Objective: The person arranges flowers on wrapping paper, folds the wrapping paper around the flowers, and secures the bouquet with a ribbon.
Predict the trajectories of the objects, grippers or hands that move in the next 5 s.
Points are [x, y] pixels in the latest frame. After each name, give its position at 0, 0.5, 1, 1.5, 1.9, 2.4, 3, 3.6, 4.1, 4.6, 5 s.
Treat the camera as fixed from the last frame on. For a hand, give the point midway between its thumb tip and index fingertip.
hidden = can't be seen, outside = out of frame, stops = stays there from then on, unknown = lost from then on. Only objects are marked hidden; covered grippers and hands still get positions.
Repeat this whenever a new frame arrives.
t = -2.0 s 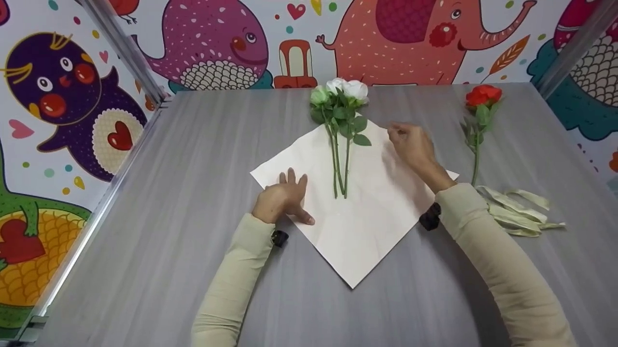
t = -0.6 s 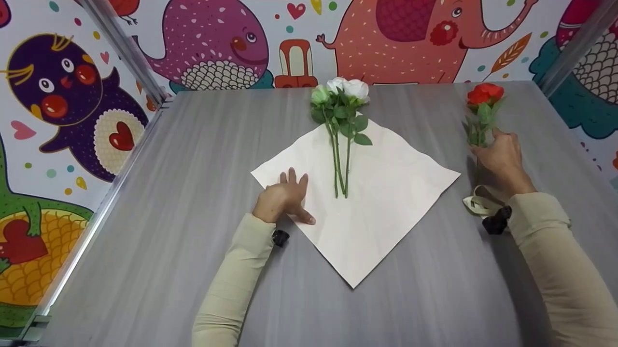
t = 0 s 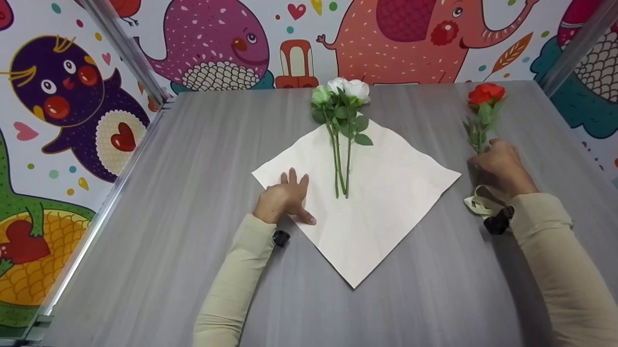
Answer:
red rose with leafy stem: [483, 120] [482, 119] [493, 107] [484, 96] [462, 94] [431, 101] [392, 114] [366, 121] [360, 117] [362, 118] [364, 120]
right hand: [480, 156] [479, 162] [484, 149] [474, 140] [454, 134] [423, 140] [385, 148] [360, 153] [350, 154] stops

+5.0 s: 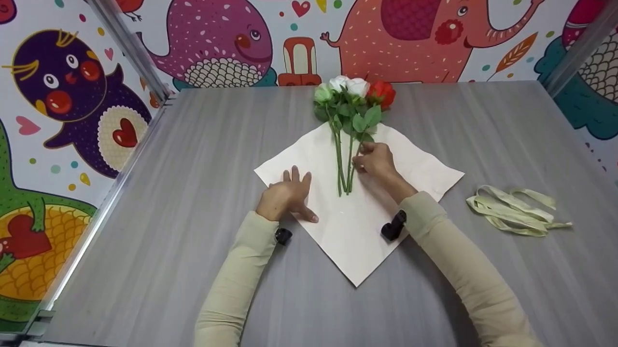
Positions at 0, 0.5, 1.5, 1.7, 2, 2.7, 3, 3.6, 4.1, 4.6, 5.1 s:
pink and cream wrapping paper: [358, 189] [358, 189] [358, 189] [358, 189] [359, 189] [358, 178] [358, 179] [358, 170] stops
right hand: [357, 155] [358, 156] [367, 220] [375, 241] [380, 243] [384, 214] [388, 209] [395, 197] [369, 173] [331, 178] [348, 181]

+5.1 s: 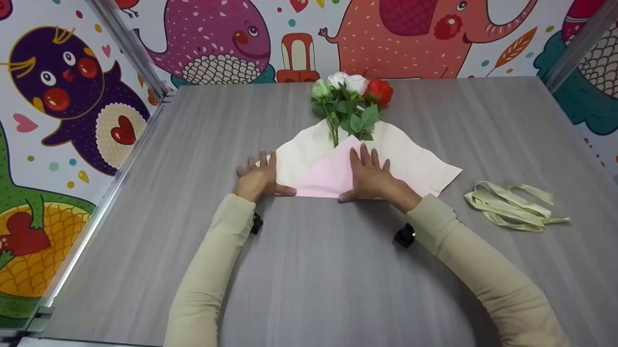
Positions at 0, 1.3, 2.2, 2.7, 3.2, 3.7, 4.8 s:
pink and cream wrapping paper: [356, 166] [358, 166] [361, 166] [360, 165] [361, 166] [362, 165] [376, 165]
left hand: [283, 176] [275, 177] [276, 177] [283, 176] [273, 145] [272, 154] [343, 151]
right hand: [347, 177] [436, 181] [358, 180] [346, 185] unknown

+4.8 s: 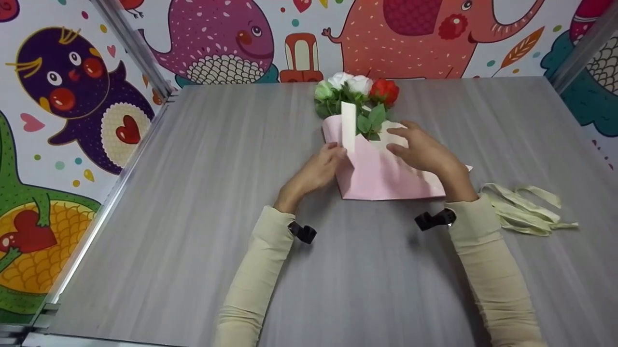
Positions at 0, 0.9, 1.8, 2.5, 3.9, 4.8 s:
left hand: [345, 152] [361, 189] [336, 167] [335, 161] [331, 147] [327, 141]
right hand: [386, 144] [352, 163] [346, 180] [340, 192] [342, 207] [349, 214]

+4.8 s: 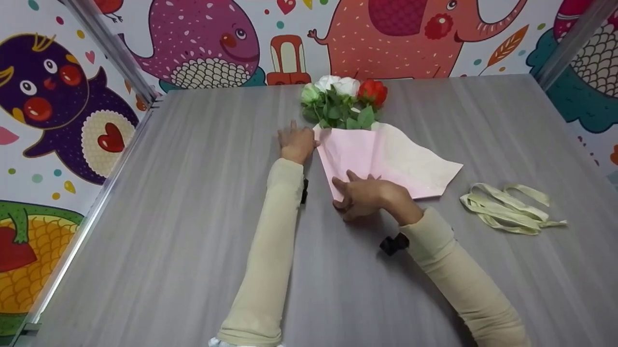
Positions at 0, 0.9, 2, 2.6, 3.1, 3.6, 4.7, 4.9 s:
pink and cream wrapping paper: [373, 165] [373, 165] [374, 165] [374, 166] [372, 164] [371, 162] [345, 156] [340, 158]
left hand: [316, 144] [316, 142] [363, 175] [371, 204] [369, 201] [370, 200] [331, 196] [334, 191]
right hand: [340, 219] [340, 222] [418, 177] [438, 173] [456, 162] unknown

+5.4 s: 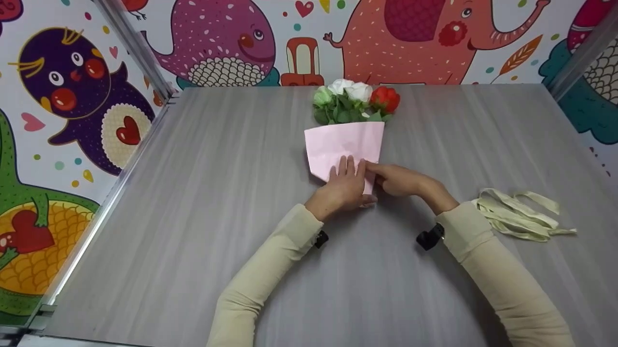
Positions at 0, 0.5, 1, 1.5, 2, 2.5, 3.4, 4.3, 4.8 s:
right hand: [366, 178] [362, 167] [366, 167] [367, 155] [372, 154] [374, 153] stops

